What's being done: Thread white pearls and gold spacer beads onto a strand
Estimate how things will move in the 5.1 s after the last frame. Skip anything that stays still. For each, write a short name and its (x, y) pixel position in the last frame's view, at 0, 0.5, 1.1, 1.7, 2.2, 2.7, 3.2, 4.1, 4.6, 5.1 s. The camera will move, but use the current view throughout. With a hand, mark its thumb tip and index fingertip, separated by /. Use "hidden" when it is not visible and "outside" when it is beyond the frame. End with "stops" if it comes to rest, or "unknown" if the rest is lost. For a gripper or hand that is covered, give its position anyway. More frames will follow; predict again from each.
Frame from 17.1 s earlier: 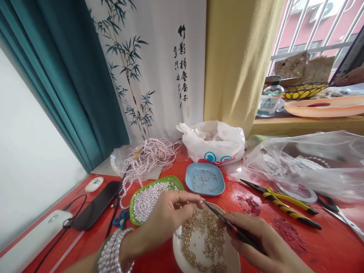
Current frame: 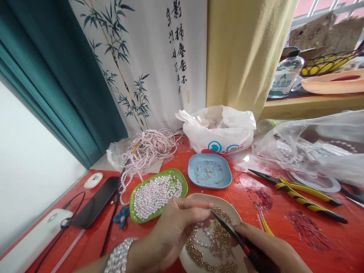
black and red needle-nose pliers: hidden hidden (252, 215) (275, 236) stops
pearl and gold bead strand: (206, 235) (203, 238) (198, 230) (237, 265) (259, 210) (255, 172) (253, 153) (243, 170) (235, 196) (276, 190)
small clear plastic pouch: (243, 162) (243, 162) (243, 162) (243, 162) (243, 162) (243, 162) (240, 157) (209, 172) (211, 214) (225, 197)
left hand: (213, 213)/(213, 207) (213, 215)/(211, 208) (213, 214)/(214, 204) outside/(253, 260) (247, 242)/(248, 228) (244, 247)/(253, 248) (222, 217)/(229, 214) (213, 199)/(213, 191) (220, 245)/(234, 254) (225, 221)/(226, 225)

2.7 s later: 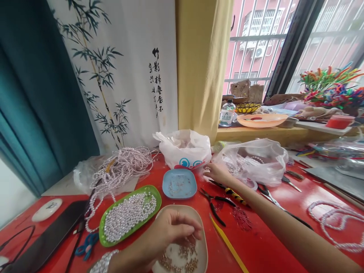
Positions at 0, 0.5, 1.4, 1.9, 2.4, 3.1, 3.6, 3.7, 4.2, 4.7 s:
pearl and gold bead strand: (209, 179) (210, 165) (197, 176) (193, 196) (205, 184) (197, 192) (193, 194) (192, 195) (193, 197) (193, 192)
small clear plastic pouch: (202, 172) (202, 169) (176, 180) (177, 213) (185, 196) (182, 203) (184, 212) (184, 212) (180, 209) (181, 202)
left hand: (197, 230)/(203, 230) (183, 211)/(188, 209) (179, 200)/(180, 196) (182, 234)/(191, 237) (186, 216)/(188, 220) (192, 227)/(195, 231) (194, 231)/(197, 234) (193, 231)/(196, 233) (193, 230)/(195, 228) (190, 217)/(194, 215)

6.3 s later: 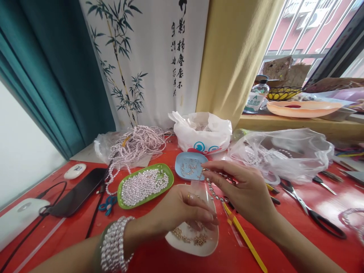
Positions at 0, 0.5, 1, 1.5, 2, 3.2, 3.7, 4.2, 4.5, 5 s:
pearl and gold bead strand: (219, 190) (216, 191) (203, 181) (204, 186) (197, 185) (196, 203) (194, 201) (198, 205) (196, 206) (199, 211)
small clear plastic pouch: (198, 189) (197, 185) (202, 164) (201, 163) (202, 159) (218, 120) (197, 116) (198, 117) (199, 118) (213, 122)
left hand: (215, 219)/(217, 220) (212, 216)/(216, 212) (204, 190)/(206, 179) (194, 175)/(197, 173) (190, 171)/(192, 166) (198, 179)/(205, 183) (198, 183)/(208, 183) (199, 185)/(211, 182) (197, 183)/(209, 185) (200, 183)/(202, 181)
right hand: (206, 171)/(201, 171) (201, 178)/(198, 182) (212, 165)/(206, 163) (214, 163)/(208, 154) (212, 163)/(208, 153) (227, 112)/(225, 114) (203, 118)/(204, 118) unknown

